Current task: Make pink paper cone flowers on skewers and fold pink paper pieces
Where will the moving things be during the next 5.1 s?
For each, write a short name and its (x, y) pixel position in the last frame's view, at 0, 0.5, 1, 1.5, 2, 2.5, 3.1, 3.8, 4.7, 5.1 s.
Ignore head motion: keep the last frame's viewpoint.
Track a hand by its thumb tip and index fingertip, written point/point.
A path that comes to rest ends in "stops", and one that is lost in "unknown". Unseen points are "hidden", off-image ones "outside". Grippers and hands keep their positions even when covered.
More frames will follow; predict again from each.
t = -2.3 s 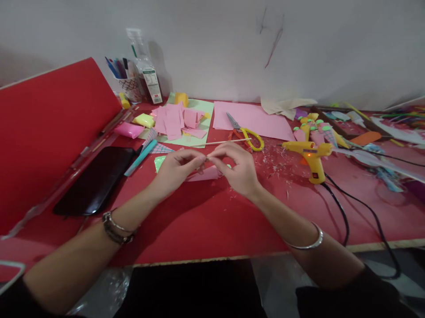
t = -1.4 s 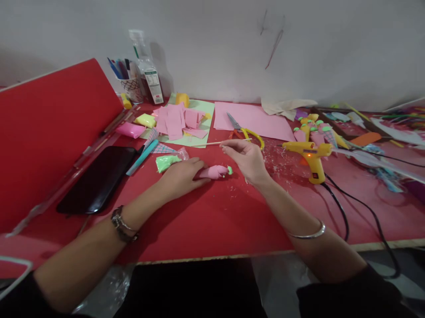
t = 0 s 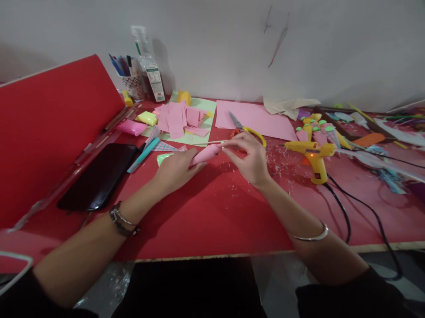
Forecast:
pink paper cone flower with green clay top: (205, 155) (206, 153) (206, 153) (206, 153) (212, 174) (212, 174) (212, 174) (212, 174) (213, 176) (205, 158)
left hand: (202, 163)/(194, 163) (202, 161)/(194, 162) (203, 161)/(194, 161) (203, 161)/(194, 161) (203, 159)/(202, 161) (208, 158)/(215, 148) (212, 160)/(210, 169) (200, 150)/(193, 153) (210, 184)/(212, 173) (208, 169)/(204, 168)
right hand: (225, 149)/(221, 148) (226, 148)/(220, 143) (225, 148)/(221, 148) (225, 149)/(223, 150) (233, 144)/(229, 140) (210, 163)/(207, 160) (211, 161)/(209, 164) (224, 145)/(224, 148) (229, 143)/(226, 137) (230, 143)/(227, 142)

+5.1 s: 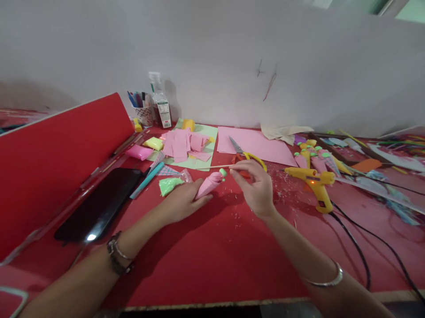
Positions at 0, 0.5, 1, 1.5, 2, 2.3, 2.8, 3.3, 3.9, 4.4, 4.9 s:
pink paper cone flower with green clay top: (208, 185) (208, 187) (208, 187) (209, 184) (211, 193) (208, 197) stops
left hand: (211, 196)/(206, 194) (209, 195)/(206, 195) (207, 194)/(204, 194) (209, 193)/(208, 191) (209, 193)/(207, 183) (209, 183)/(214, 171) (218, 188)/(217, 188) (216, 188)/(211, 197) (209, 185)/(206, 192) (208, 191)/(207, 196) (208, 192)/(208, 197)
right hand: (231, 171)/(229, 170) (224, 180)/(217, 179) (224, 179)/(217, 179) (227, 178)/(220, 172) (237, 171)/(227, 171) (214, 189)/(207, 182) (216, 188)/(208, 191) (213, 189)/(209, 192) (227, 174)/(230, 176) (219, 184)/(216, 185) (218, 184)/(213, 186)

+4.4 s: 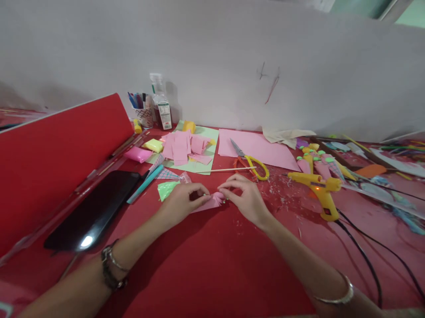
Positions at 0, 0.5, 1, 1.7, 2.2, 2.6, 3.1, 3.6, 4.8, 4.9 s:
left hand: (209, 197)/(208, 202) (208, 198)/(209, 203) (210, 199)/(209, 204) (214, 193)/(211, 202) (214, 192)/(211, 198) (203, 178)/(193, 197) (210, 188)/(210, 199) (211, 189)/(213, 173) (212, 193)/(214, 191) (212, 195)/(215, 197)
right hand: (220, 189)/(217, 190) (219, 189)/(214, 191) (220, 190)/(218, 194) (211, 198)/(207, 197) (216, 192)/(215, 195) (229, 178)/(231, 181) (224, 181)/(224, 186) (216, 193)/(210, 191) (219, 187)/(221, 188) (217, 190)/(219, 190)

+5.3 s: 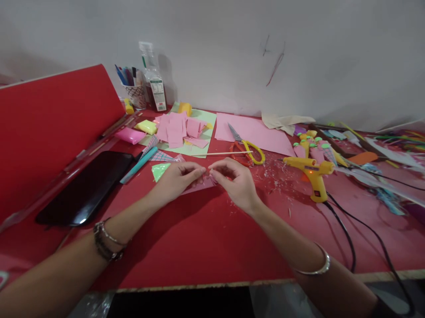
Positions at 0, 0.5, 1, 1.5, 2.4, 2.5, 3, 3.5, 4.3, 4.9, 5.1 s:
left hand: (206, 170)/(205, 181) (205, 168)/(198, 182) (204, 166)/(196, 174) (199, 164)/(207, 163) (209, 183)/(198, 184) (209, 181)/(199, 182) (209, 176)/(212, 176) (211, 177)/(211, 182) (212, 178)/(213, 181) (213, 181)/(213, 184) (214, 181)/(214, 183)
right hand: (211, 172)/(210, 172) (219, 164)/(213, 165) (216, 165)/(219, 173) (213, 169)/(211, 172) (222, 162)/(221, 161) (225, 160)/(224, 158) (223, 163)/(219, 157) (216, 169)/(213, 168) (215, 170)/(211, 170) (216, 169)/(213, 171) (220, 166)/(216, 169)

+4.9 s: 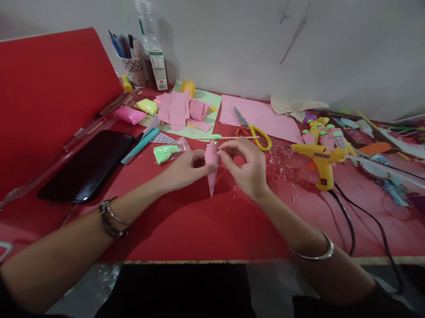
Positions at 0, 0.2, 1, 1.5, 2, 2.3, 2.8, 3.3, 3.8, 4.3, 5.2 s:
pink paper cone flower with green clay top: (212, 162) (213, 161) (210, 151) (212, 157) (214, 157) (216, 155) (218, 151) (230, 144) (225, 152) (226, 153) (227, 147)
left hand: (218, 165)/(217, 168) (219, 165)/(218, 168) (213, 152)/(217, 156) (215, 158)/(219, 166) (218, 160)/(220, 168) (219, 165)/(223, 166) (210, 161)/(223, 165) (214, 159)/(206, 167) (213, 157)/(208, 161) (211, 150)/(215, 150) (207, 145)/(208, 139)
right hand: (222, 151)/(219, 154) (226, 148)/(222, 151) (225, 152)/(219, 150) (217, 156)/(214, 155) (213, 155)/(209, 156) (218, 151)/(212, 152) (218, 151)/(213, 145) (228, 143)/(231, 141) (222, 143)/(215, 155) (220, 145)/(216, 154) (216, 155)/(215, 145)

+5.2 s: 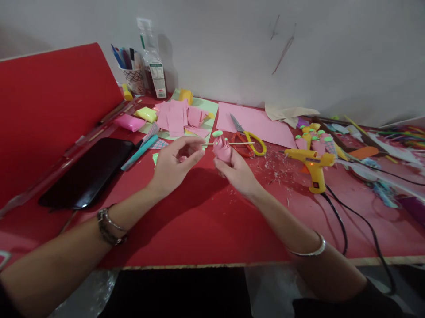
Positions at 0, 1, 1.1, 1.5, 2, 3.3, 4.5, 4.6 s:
pink paper cone flower with green clay top: (222, 153) (215, 156) (215, 156) (215, 157) (215, 158) (220, 155) (219, 174) (219, 173)
left hand: (203, 151)/(204, 145) (206, 156)/(207, 155) (207, 156)/(207, 156) (207, 156)/(206, 154) (208, 157)/(206, 155) (207, 162)/(200, 151) (212, 175)/(225, 165) (212, 175)/(223, 165)
right hand: (213, 161)/(212, 151) (208, 165)/(204, 158) (208, 164)/(204, 159) (207, 165)/(206, 163) (206, 164)/(206, 164) (213, 168)/(211, 157) (208, 178)/(205, 170) (207, 178)/(205, 170)

